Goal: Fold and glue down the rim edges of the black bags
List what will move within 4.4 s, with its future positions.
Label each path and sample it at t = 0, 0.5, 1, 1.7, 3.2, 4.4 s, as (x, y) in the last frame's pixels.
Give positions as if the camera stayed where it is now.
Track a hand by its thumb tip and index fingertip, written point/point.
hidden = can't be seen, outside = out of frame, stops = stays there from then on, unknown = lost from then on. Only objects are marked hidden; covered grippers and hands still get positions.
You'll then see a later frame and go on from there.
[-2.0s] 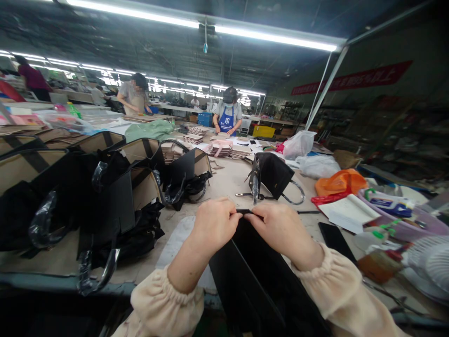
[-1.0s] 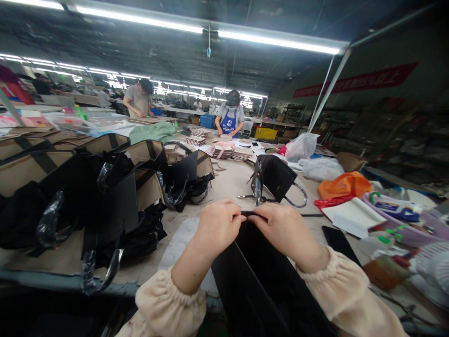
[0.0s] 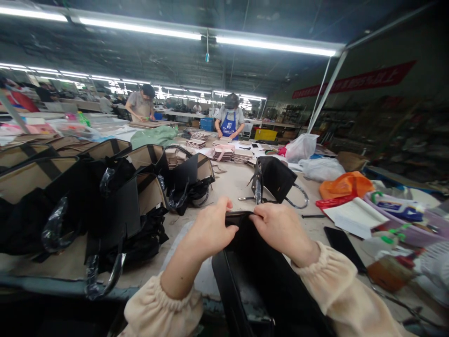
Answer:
black handbag with gold clasp: (260, 283) (250, 279) (253, 273) (254, 265) (252, 271) (254, 270)
left hand: (232, 226)/(232, 209) (223, 225)/(228, 207) (225, 217)/(227, 199) (228, 212)/(229, 201) (246, 216)/(239, 214) (244, 212)/(235, 220)

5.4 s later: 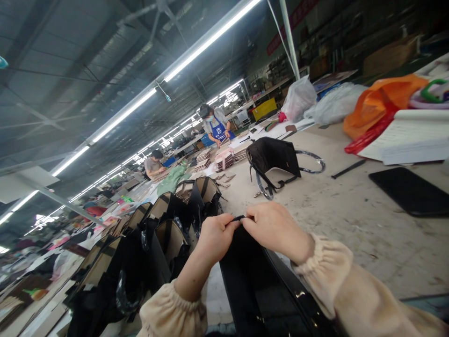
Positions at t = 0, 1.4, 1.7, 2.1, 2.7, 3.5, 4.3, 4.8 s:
black handbag with gold clasp: (261, 283) (263, 285) (263, 286) (263, 285) (268, 286) (278, 275) (289, 266) (289, 264)
left hand: (237, 222)/(232, 235) (224, 228)/(225, 236) (227, 229)/(228, 233) (239, 219)/(240, 225) (244, 218)/(240, 225) (244, 214)/(239, 218) (245, 218)/(245, 222) (246, 212)/(245, 216)
right hand: (247, 217)/(254, 227) (255, 221)/(262, 232) (255, 221)/(260, 231) (254, 221)/(259, 229) (254, 210)/(264, 226) (312, 255)/(289, 215) (335, 237)/(309, 214) (330, 233)/(308, 213)

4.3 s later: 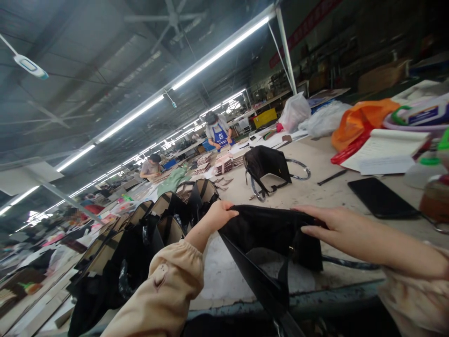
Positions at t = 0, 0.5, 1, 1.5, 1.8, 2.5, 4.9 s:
black handbag with gold clasp: (270, 251) (270, 249) (270, 249) (270, 249) (271, 248) (265, 250) (232, 291)
left hand: (238, 214)/(238, 217) (239, 208)/(238, 212) (237, 211)/(235, 213) (231, 199)/(231, 211) (228, 210)/(223, 222) (224, 234)/(222, 233) unknown
right hand: (304, 226)/(288, 210) (301, 223)/(287, 209) (298, 223)/(282, 208) (299, 220)/(287, 211) (300, 220)/(289, 213) (296, 227)/(286, 219) (240, 232)/(253, 245)

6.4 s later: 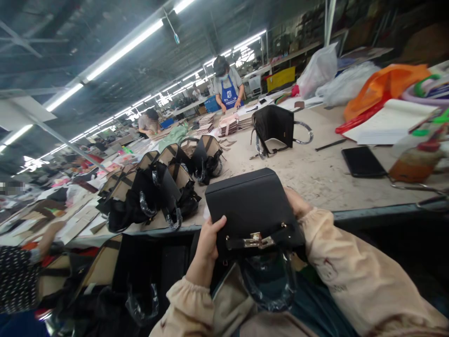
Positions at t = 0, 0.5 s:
black handbag with gold clasp: (251, 217) (237, 220)
left hand: (228, 218)/(225, 210) (208, 221)/(207, 212)
right hand: (272, 186)/(265, 197) (266, 220)/(258, 208)

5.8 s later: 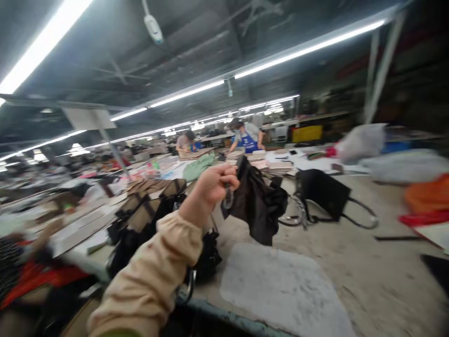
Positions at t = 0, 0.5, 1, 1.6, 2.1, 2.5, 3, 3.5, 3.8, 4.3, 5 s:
black handbag with loose lining: (254, 201) outside outside (337, 282) (316, 283) (335, 308) (333, 307) (331, 296) (329, 294) (328, 296) (326, 292)
left hand: (234, 165)/(237, 166) (251, 218)/(257, 213) (242, 217)/(256, 212) (263, 260)/(264, 251) (279, 266)/(278, 244) (285, 270)/(289, 267) (284, 278)/(286, 273) (281, 273)/(286, 271) (283, 273)/(287, 268) (284, 273)/(288, 269) (278, 276)/(287, 273)

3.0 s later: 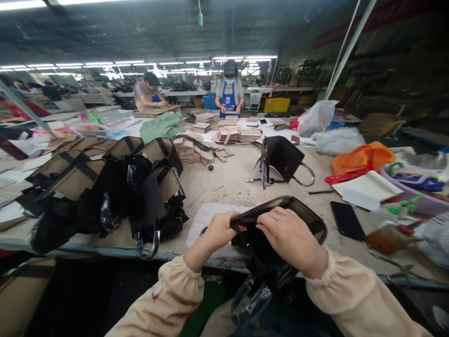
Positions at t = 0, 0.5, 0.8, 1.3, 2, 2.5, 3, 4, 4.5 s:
black handbag with loose lining: (277, 243) (277, 236) (276, 235) stops
left hand: (243, 229)/(245, 225) (241, 225)/(245, 223) (243, 225)/(246, 221) (243, 225)/(247, 221) (238, 228)/(245, 224) (239, 228)/(246, 225) (238, 229)/(246, 226) (244, 226)/(247, 223) (238, 232)/(252, 218)
right hand: (259, 225)/(262, 229) (251, 225)/(238, 211) (259, 215)/(249, 208) (252, 219)/(240, 213) (245, 209)/(245, 215) (244, 213)/(244, 217) (250, 212)/(247, 218) (259, 222)/(251, 215) (255, 215)/(255, 219)

